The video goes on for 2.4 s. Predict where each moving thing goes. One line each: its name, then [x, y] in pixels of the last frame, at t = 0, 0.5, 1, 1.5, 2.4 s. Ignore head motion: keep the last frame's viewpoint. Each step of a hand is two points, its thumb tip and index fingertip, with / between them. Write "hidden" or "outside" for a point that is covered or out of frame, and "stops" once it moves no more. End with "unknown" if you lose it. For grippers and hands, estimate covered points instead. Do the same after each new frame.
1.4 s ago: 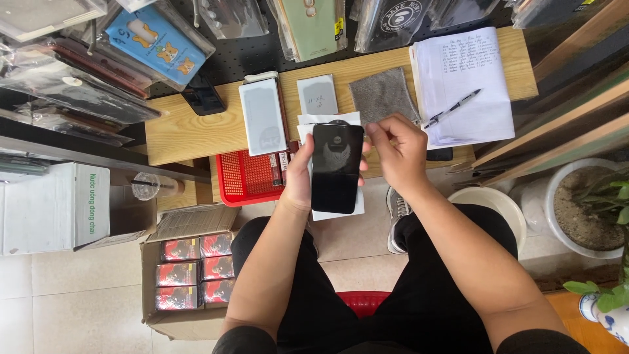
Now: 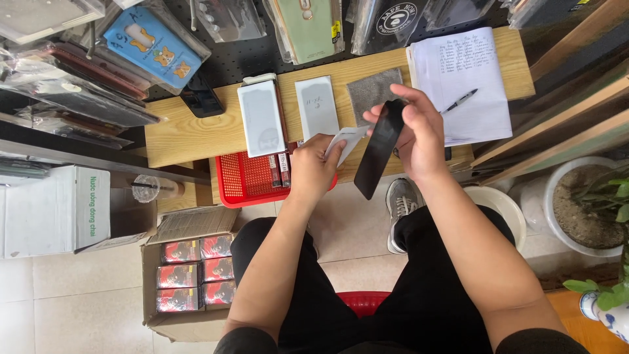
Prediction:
black glass screen protector: [379, 149] [374, 158] [405, 119] [405, 117] [387, 129]
white paper sleeve with round logo: [341, 146] [344, 162] [342, 176] [343, 170] [327, 167]
left hand: [340, 143]/[342, 144] [353, 151]/[352, 139] [346, 148]/[342, 152] [349, 152]/[347, 150] [354, 150]/[351, 150]
right hand: [406, 107]/[394, 87] [392, 113]/[382, 94] [455, 80]/[430, 78] [459, 79]/[434, 82] [429, 88]/[429, 87]

